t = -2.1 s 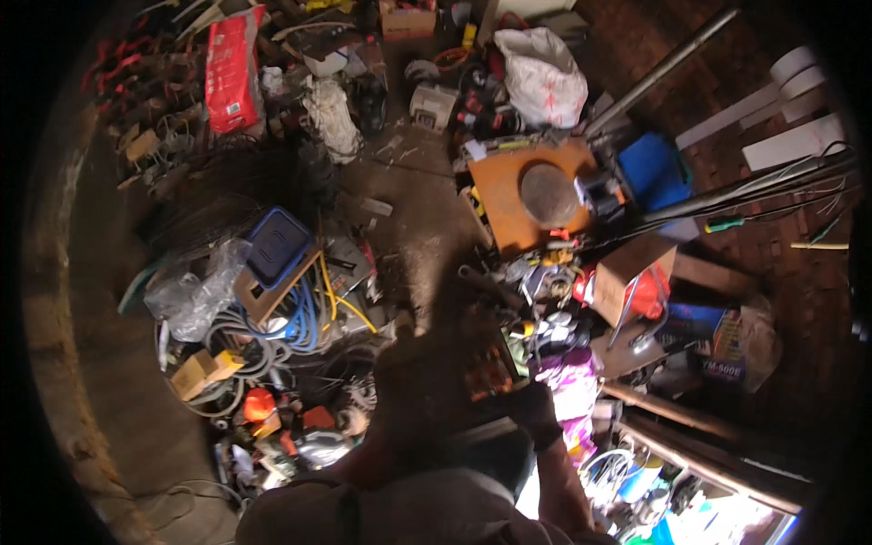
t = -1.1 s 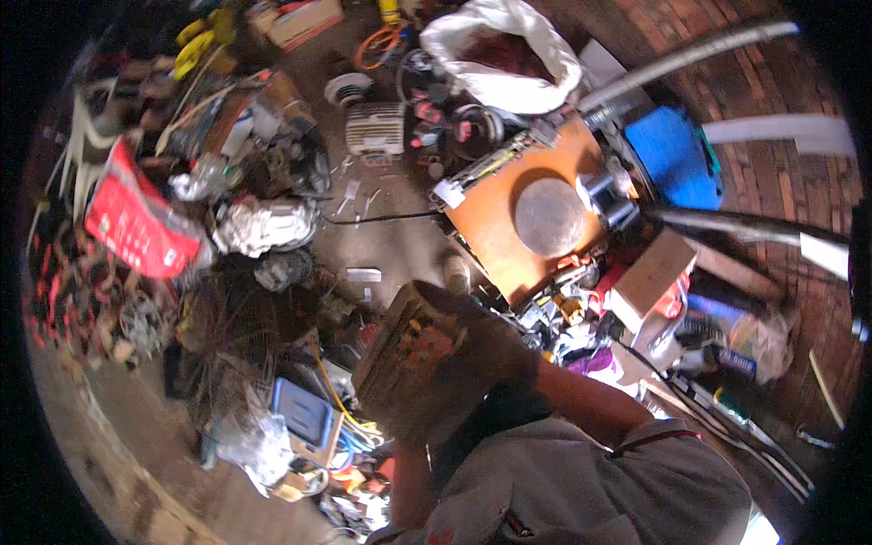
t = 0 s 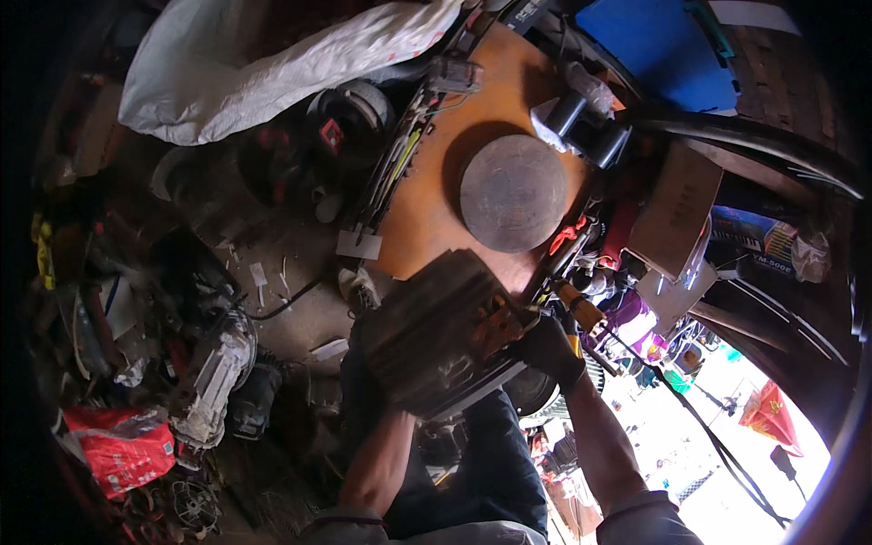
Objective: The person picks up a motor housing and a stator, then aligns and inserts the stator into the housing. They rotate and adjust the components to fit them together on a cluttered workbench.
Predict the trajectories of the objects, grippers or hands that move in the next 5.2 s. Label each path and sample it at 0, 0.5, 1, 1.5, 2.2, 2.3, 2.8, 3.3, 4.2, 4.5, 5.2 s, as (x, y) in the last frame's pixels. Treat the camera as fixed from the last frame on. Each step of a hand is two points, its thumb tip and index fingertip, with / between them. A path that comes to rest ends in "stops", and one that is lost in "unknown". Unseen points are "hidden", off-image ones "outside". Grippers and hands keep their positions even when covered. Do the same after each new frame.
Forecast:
ribbed motor housing with copper stator: (439, 334) (488, 255) (529, 216) (530, 223) (567, 211) (564, 213) (560, 237) (538, 252) (529, 227) (524, 230) (534, 231)
black plastic twin-tube part: (589, 129) (589, 129) (589, 129) (589, 129) (589, 129) (589, 129) (589, 129) (589, 129) (589, 129) (589, 129) (561, 139)
left hand: (438, 331)/(447, 323) (494, 269)/(499, 262) (556, 264)/(559, 257) (440, 216)/(430, 197) (484, 178)/(486, 171) (481, 174)/(484, 161) (510, 149)/(515, 139) (534, 162)/(538, 160) (490, 151)/(495, 141) (487, 143)/(487, 133) (496, 148)/(479, 138)
right hand: (503, 342)/(509, 324) (559, 251)/(565, 233) (580, 238)/(577, 221) (602, 240)/(601, 222) (622, 210)/(622, 198) (625, 219)/(622, 207) (596, 251)/(604, 247) (573, 290)/(578, 286) (549, 278)/(545, 261) (546, 273)/(551, 264) (573, 156)/(570, 160)

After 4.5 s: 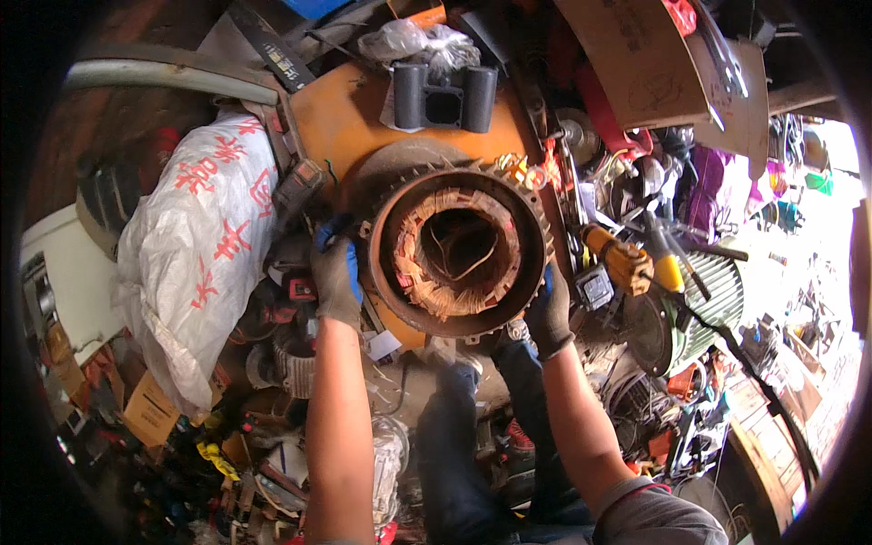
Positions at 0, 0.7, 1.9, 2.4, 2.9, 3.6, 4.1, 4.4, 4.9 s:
ribbed motor housing with copper stator: (458, 251) (464, 245) (466, 250) (470, 257) (479, 274) (451, 268) (437, 256) (431, 258) (438, 251)
black plastic twin-tube part: (443, 98) (443, 105) outside stops
left hand: (346, 225)/(345, 211) (361, 216)/(348, 219) (362, 216)/(354, 220) (360, 221)/(348, 221) (351, 220)/(348, 217) (376, 197)/(377, 188) (497, 164)/(485, 175) (482, 160)/(475, 169) (477, 154)/(486, 164)
right hand: (528, 264)/(533, 244) (479, 95)/(489, 96) (589, 191)/(579, 192) (539, 234)/(522, 227) (545, 218)/(524, 221) (473, 312)/(459, 306) (449, 321)/(435, 311) (448, 322)/(434, 311) (441, 309)/(426, 297)

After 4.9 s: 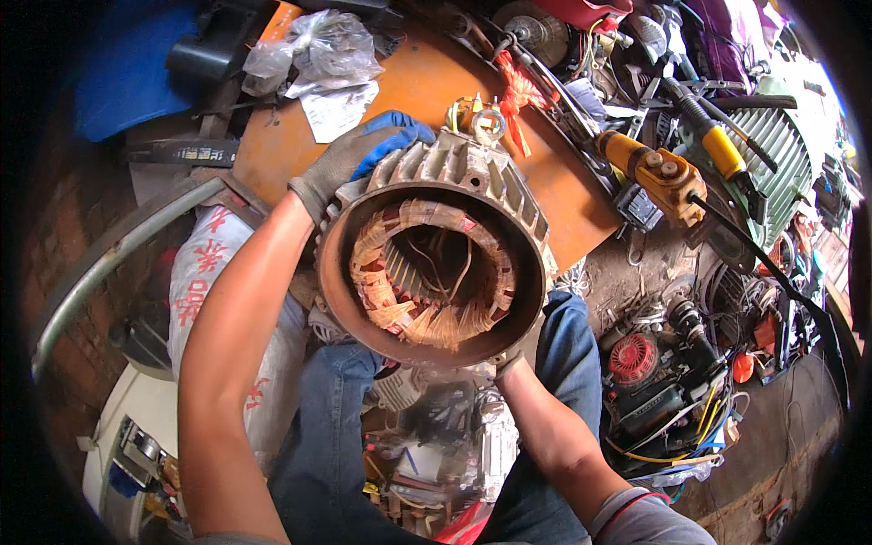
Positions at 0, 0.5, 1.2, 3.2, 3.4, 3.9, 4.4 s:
ribbed motor housing with copper stator: (436, 252) (447, 249) (401, 280) (455, 236) (443, 244) (438, 253) (443, 246)
left hand: (405, 134)/(427, 134) (414, 137)/(428, 142) (303, 227)/(315, 217) (319, 249)/(330, 232) (336, 258)/(338, 253) (332, 263)/(337, 261) (328, 253)/(339, 254)
right hand: (478, 297)/(458, 290) (485, 296)/(464, 291) (499, 289)/(478, 285) (580, 216)/(562, 211) (597, 200)/(583, 191) (558, 177)/(548, 178) (570, 114)/(595, 100)

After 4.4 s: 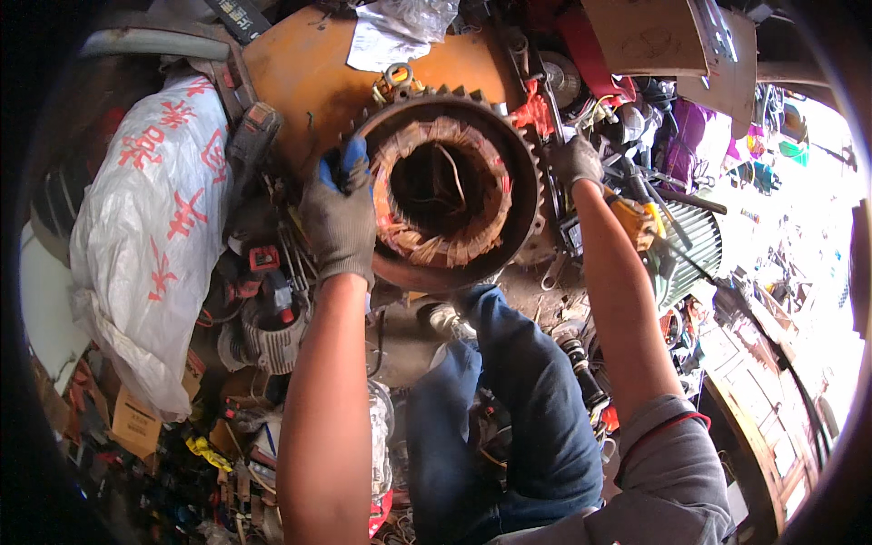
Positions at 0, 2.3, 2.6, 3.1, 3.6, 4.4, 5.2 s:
ribbed motor housing with copper stator: (443, 191) (437, 206) (437, 206) (443, 165) (430, 150) (429, 197) (422, 177)
left hand: (358, 142)/(343, 157) (394, 309)/(384, 290) (316, 286)/(317, 250) (353, 215)/(362, 189) (338, 226)/(353, 195) (312, 230)/(310, 187) (338, 201)/(334, 168)
right hand: (552, 148)/(573, 147) (525, 159)/(521, 148) (541, 180)/(541, 166) (528, 179)/(520, 166) (520, 180)/(504, 165) (569, 136)/(533, 126) (537, 117)/(524, 132)

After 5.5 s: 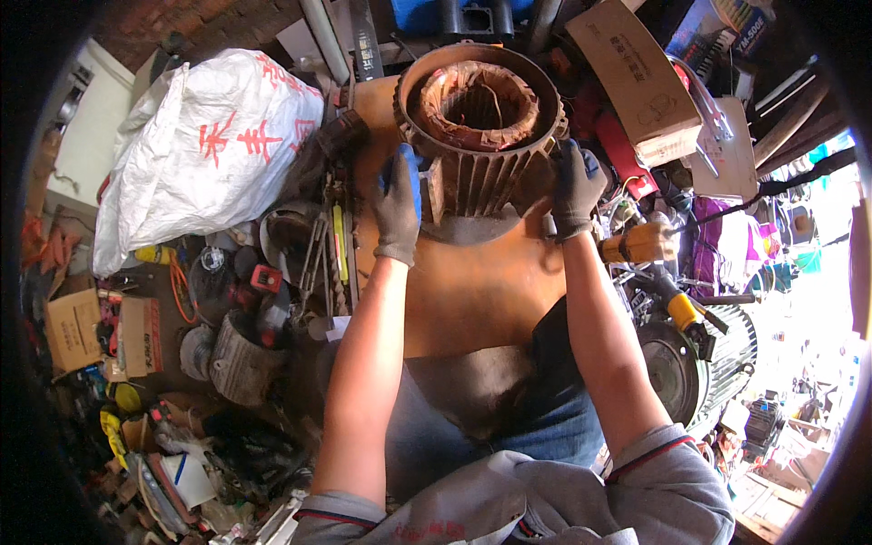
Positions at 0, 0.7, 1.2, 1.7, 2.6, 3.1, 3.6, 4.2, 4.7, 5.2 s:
ribbed motor housing with copper stator: (481, 132) (477, 127) (476, 114) (468, 91) (450, 108) (478, 169) (487, 263) (495, 258) (530, 232) (553, 253)
left hand: (399, 152)/(405, 144) (412, 121)/(385, 117) (428, 124)/(406, 138) (430, 119)/(413, 123) (417, 277)/(412, 255) (435, 344)/(429, 313) (400, 346)/(419, 332) (416, 349)/(435, 338) (480, 210)/(477, 232) (522, 265)/(516, 276)
right hand: (573, 141)/(563, 157) (515, 63)/(538, 46) (476, 94)/(473, 80) (472, 84)/(464, 73) (516, 185)/(515, 107) (568, 295)/(556, 211) (532, 378)/(535, 326) (575, 385)/(578, 330) (581, 370)/(550, 353) (582, 408)/(559, 384)

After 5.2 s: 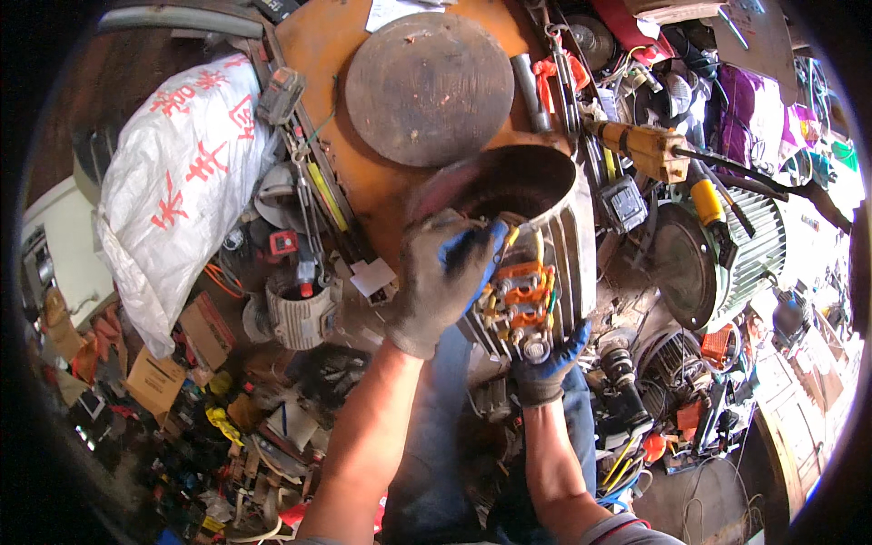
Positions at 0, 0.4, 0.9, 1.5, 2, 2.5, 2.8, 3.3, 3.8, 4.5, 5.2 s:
ribbed motor housing with copper stator: (510, 248) (516, 271) (505, 275) (509, 277) (509, 277) (509, 277) (506, 276) (515, 274) (513, 271) (501, 249) (458, 144)
round turntable disc: (429, 90) (429, 90) (426, 92) (416, 88) (433, 60) (404, 49) (284, 41) outside outside stops
left hand: (490, 233)/(489, 237) (476, 231)/(476, 234) (491, 154)/(510, 103) (353, 108)/(366, 106) (365, 79)/(379, 75) (344, 60)/(351, 52) (205, 63)/(226, 50) outside (432, 189)/(447, 172) (432, 192)/(433, 207) (454, 166)/(435, 114)
right hand: (588, 324)/(567, 296) (566, 345)/(569, 337) (571, 337)/(573, 320) (535, 351)/(588, 340) (556, 349)/(577, 332) (579, 344)/(571, 322) (581, 347)/(570, 325) (549, 342)/(584, 332) (581, 337)/(561, 313) (560, 312)/(537, 287) (494, 241)/(481, 221)

